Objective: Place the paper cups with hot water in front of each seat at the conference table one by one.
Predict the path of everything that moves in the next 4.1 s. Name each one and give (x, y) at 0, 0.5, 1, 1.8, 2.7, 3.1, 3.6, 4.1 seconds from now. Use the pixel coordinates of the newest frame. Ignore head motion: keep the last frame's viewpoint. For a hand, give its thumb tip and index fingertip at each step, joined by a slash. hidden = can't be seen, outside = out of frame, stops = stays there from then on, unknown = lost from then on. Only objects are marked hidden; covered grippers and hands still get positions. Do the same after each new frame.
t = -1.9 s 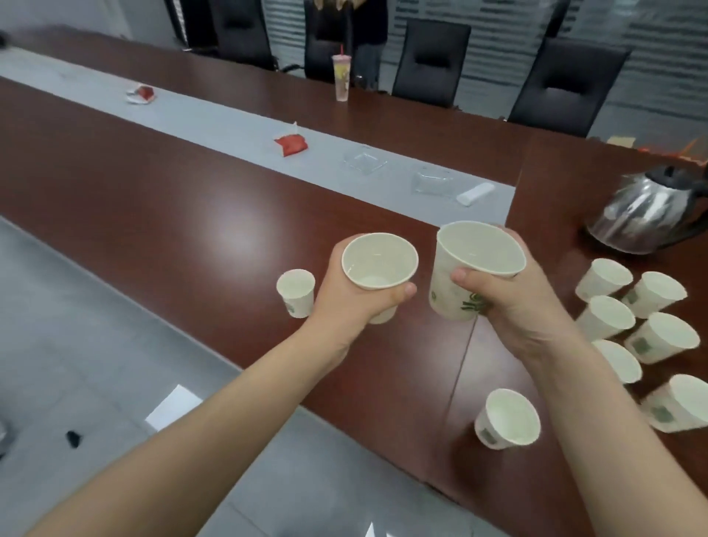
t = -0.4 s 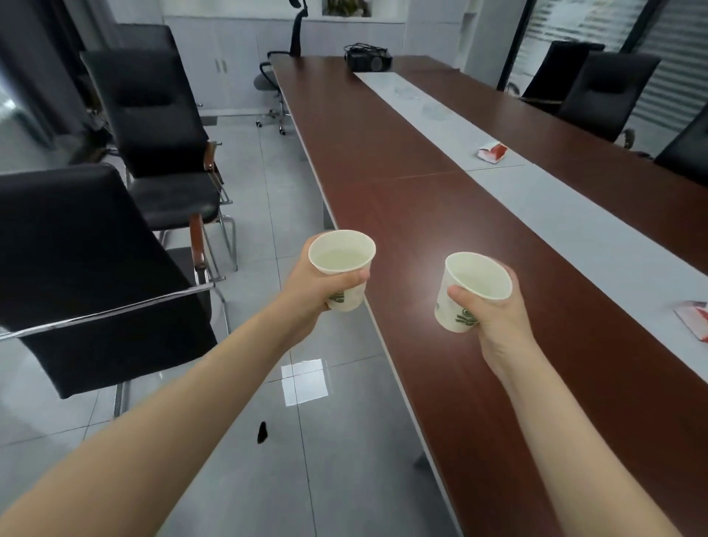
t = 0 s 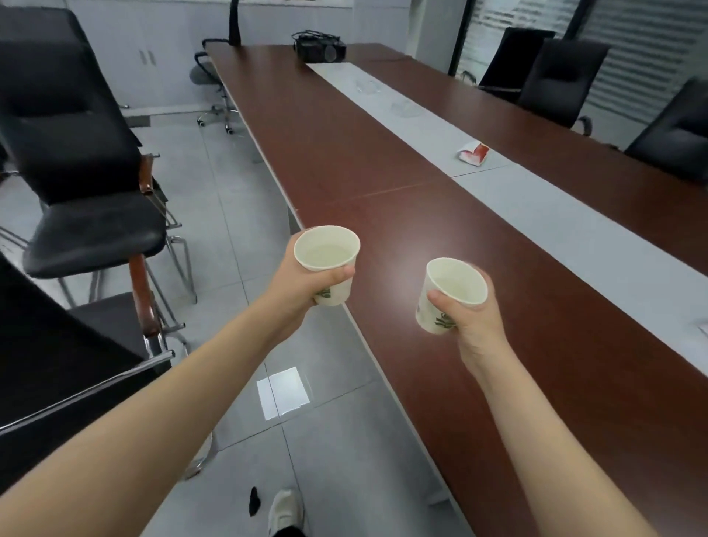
white paper cup with green logo: (450, 296) (401, 245) (409, 256) (412, 263) (407, 256) stops
white paper cup with green logo: (327, 264) (326, 202) (344, 193) (352, 188) (310, 126) (272, 93) (275, 90) (294, 102)
left hand: (355, 274)/(332, 236) (341, 210)/(332, 189) (358, 206)/(347, 183) (364, 197)/(355, 179) (325, 131)/(315, 119) (284, 101)/(286, 93) (284, 93)/(286, 93) (297, 107)/(300, 104)
right hand: (429, 298)/(453, 268) (380, 247)/(410, 231) (393, 260)/(418, 246) (390, 276)/(429, 257) (330, 128)/(330, 122) (283, 88)/(278, 80) (283, 84)/(280, 77) (301, 101)/(301, 96)

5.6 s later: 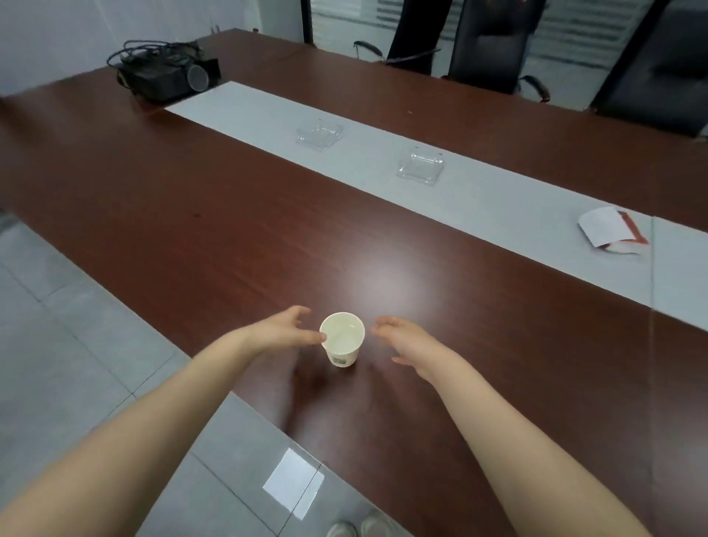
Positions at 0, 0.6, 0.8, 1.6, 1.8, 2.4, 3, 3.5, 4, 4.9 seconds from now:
left hand: (332, 342)/(314, 312) (691, 373)/(689, 350) outside unknown
right hand: (369, 326)/(372, 317) outside/(689, 393) outside unknown

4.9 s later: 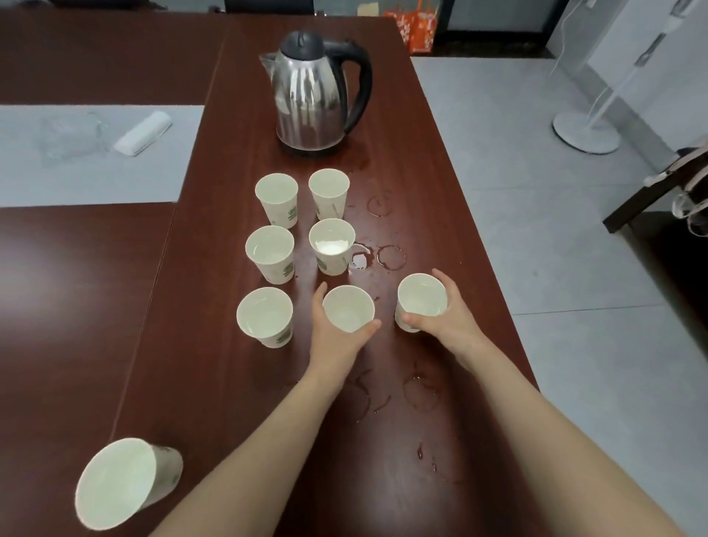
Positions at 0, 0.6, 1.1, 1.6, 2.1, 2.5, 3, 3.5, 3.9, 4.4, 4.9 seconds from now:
white paper cup with green logo: (420, 301) (421, 300) (418, 303) (419, 307) (415, 301) (350, 277) outside hidden hidden hidden hidden
white paper cup with green logo: (348, 311) (349, 308) (351, 310) (348, 314) (350, 299) (271, 275) outside hidden hidden hidden hidden
left hand: (380, 321)/(326, 281) (376, 323)/(335, 286) (373, 323)/(342, 291) (374, 324)/(339, 293) (386, 308)/(350, 273) (319, 290)/(269, 239) outside unknown
right hand: (396, 322)/(429, 272) (400, 318)/(425, 279) (401, 321)/(426, 283) (399, 321)/(424, 288) (388, 316)/(418, 278) (325, 289)/(332, 243) outside unknown

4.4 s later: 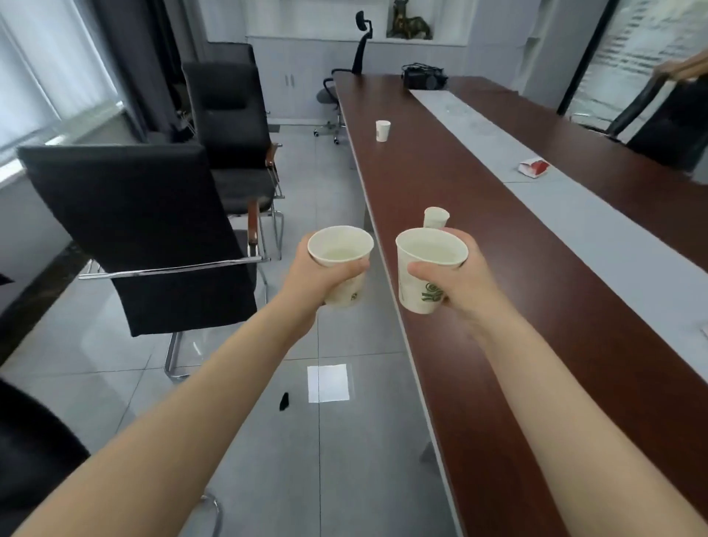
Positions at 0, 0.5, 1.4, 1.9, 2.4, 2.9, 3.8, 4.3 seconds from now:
white paper cup with green logo: (429, 269) (349, 150) (337, 83) (329, 69) (331, 58) (339, 56) (352, 70) (360, 89)
white paper cup with green logo: (341, 264) (308, 162) (312, 91) (309, 72) (316, 62) (322, 55) (343, 67) (353, 78)
left hand: (374, 264)/(349, 233) (327, 160)/(310, 145) (322, 87)/(312, 83) (315, 67)/(311, 68) (322, 58)/(321, 59) (327, 51)/(324, 55) (345, 65)/(347, 66) (354, 79)/(356, 76)
right hand: (403, 268)/(420, 233) (338, 157)/(350, 137) (332, 86)/(337, 77) (325, 73)/(332, 66) (328, 62)/(333, 56) (336, 60)/(340, 52) (349, 75)/(357, 71) (355, 93)/(366, 91)

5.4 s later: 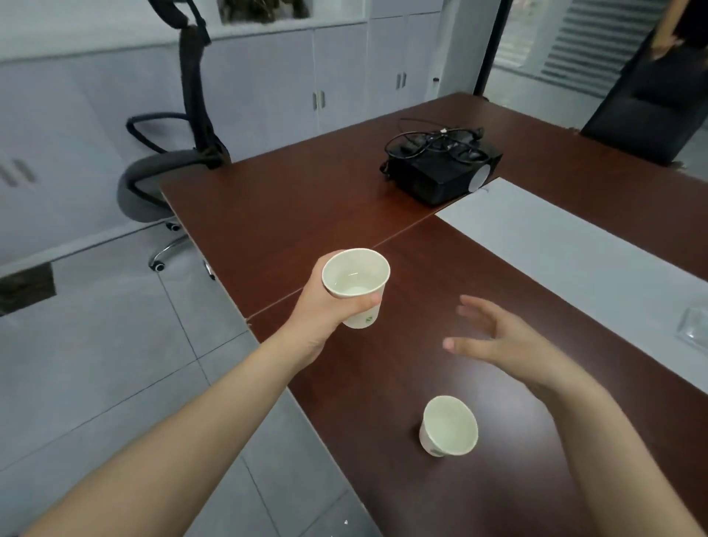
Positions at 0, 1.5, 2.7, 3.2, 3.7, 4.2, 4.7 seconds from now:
white paper cup with green logo: (356, 287) (221, 102) (337, 128) (338, 135) (323, 116) hidden hidden
left hand: (382, 302)/(357, 255) (221, 97)/(235, 92) (334, 132)/(344, 121) (331, 137)/(347, 130) (314, 110)/(321, 111) (297, 110)/(310, 111) (251, 414)/(290, 434)
right hand: (440, 344)/(454, 292) (227, 92)/(227, 84) (342, 127)/(346, 125) (342, 136)/(350, 136) (328, 116)/(332, 120) (282, 111)/(307, 124) (221, 466)/(263, 489)

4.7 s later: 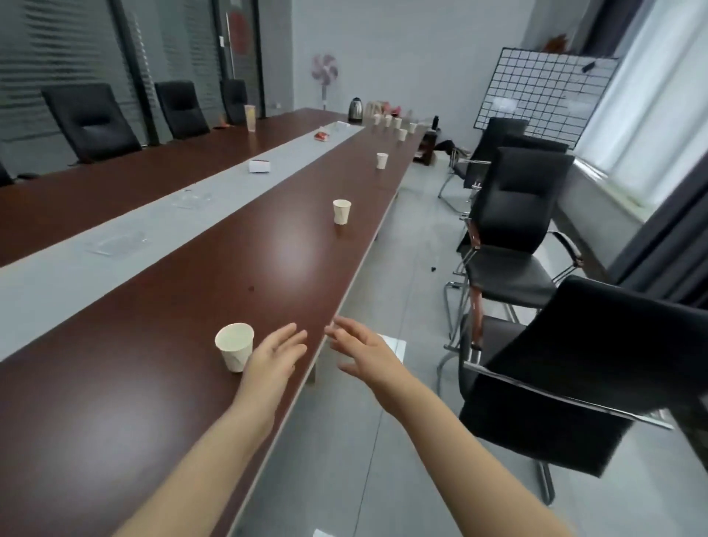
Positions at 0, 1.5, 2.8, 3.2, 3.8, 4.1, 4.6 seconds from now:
left hand: (304, 346)/(302, 321) (435, 175)/(433, 172) (439, 134)/(438, 134) (442, 125)/(441, 124) (444, 118)/(442, 118) (442, 118)/(440, 117) (438, 111)/(436, 111)
right hand: (333, 331)/(329, 317) (455, 181)/(458, 181) (450, 133)/(451, 134) (452, 124)/(453, 125) (452, 120)/(452, 121) (447, 118)/(447, 119) (442, 112)/(441, 113)

